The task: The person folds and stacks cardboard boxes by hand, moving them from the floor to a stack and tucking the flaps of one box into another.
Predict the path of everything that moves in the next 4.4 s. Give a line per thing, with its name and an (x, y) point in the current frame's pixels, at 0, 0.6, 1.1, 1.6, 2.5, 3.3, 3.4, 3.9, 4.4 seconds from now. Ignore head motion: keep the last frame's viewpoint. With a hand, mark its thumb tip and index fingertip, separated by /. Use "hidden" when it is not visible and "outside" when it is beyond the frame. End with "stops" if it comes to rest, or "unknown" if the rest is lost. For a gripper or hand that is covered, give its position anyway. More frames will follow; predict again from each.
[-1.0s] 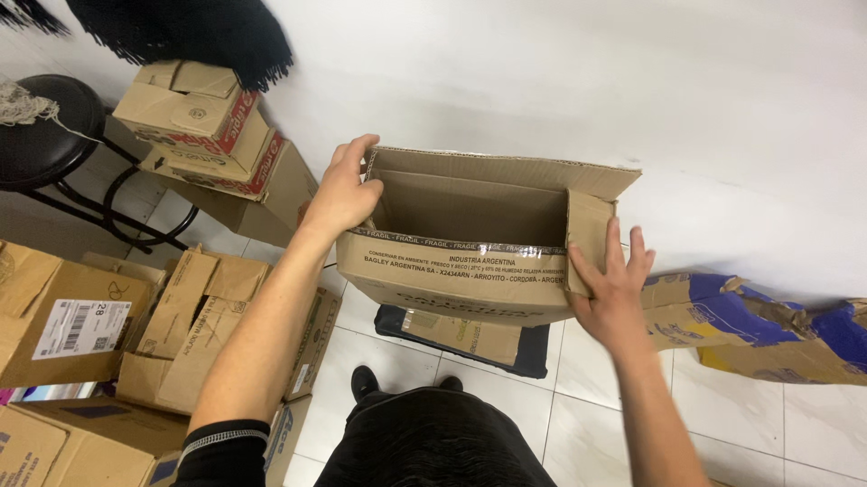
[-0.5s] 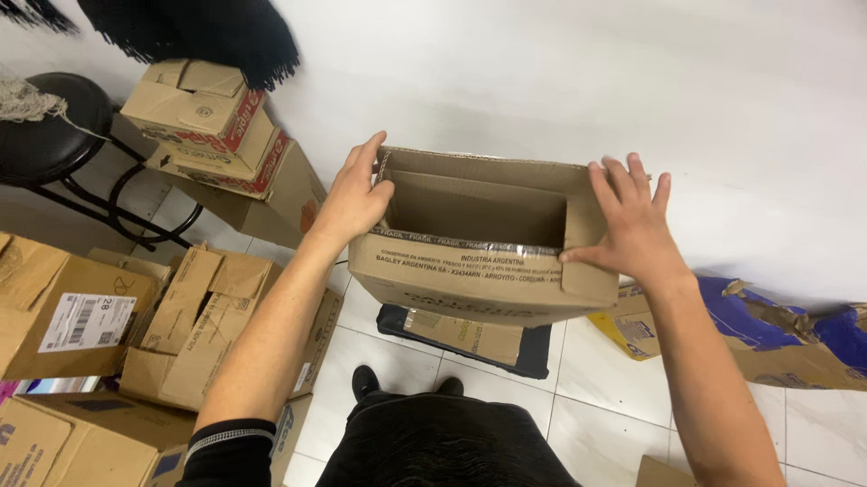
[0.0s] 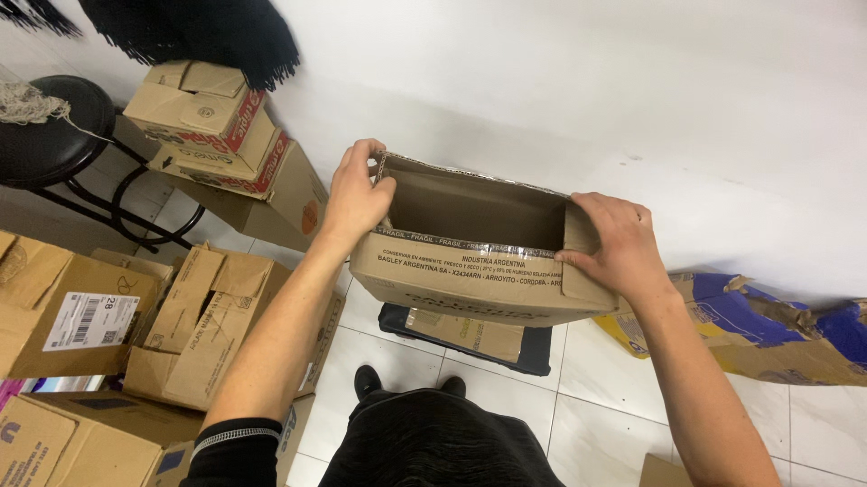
brown Galletitas Crackers cardboard box: (481, 243) (486, 254) (482, 258) (486, 265) (524, 206) (499, 260) (492, 259) (492, 264) (479, 264)
left hand: (383, 185)/(382, 148) (408, 204)/(409, 158) (416, 218)/(389, 179) (358, 183)/(379, 199) (311, 232)/(352, 213) (450, 296)/(452, 225) (462, 270)/(447, 199) (436, 233)/(426, 187) (378, 262)/(403, 239)
right hand: (560, 257)/(573, 195) (561, 256)/(559, 243) (581, 245)/(590, 218) (654, 253)/(626, 244) (688, 294)/(644, 251) (616, 302)/(636, 274) (608, 293)/(621, 272) (575, 278)/(585, 273) (550, 275)/(535, 240)

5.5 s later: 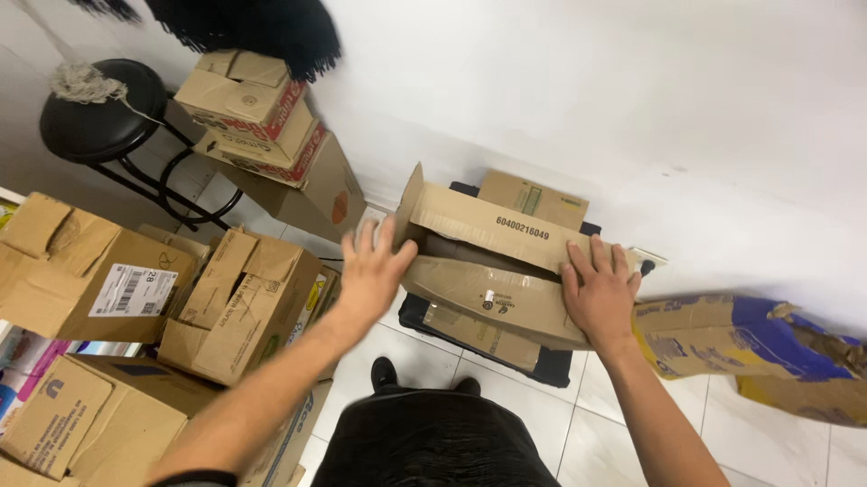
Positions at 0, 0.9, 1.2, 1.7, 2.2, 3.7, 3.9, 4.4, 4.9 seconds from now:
brown Galletitas Crackers cardboard box: (499, 268) (495, 267) (505, 269) (503, 279) (364, 377) (306, 460) (305, 456) (306, 456) (300, 480)
left hand: (402, 252)/(406, 248) (428, 256)/(409, 239) (419, 249)/(392, 222) (405, 236)/(394, 234) (254, 446)/(248, 426) outside outside outside outside
right hand: (567, 266)/(569, 245) (559, 263)/(562, 242) (598, 261)/(640, 244) (613, 270)/(610, 275) (505, 240)/(500, 246) (336, 409)/(328, 396) (336, 408)/(328, 389) (344, 403)/(345, 371) (420, 421)/(419, 411)

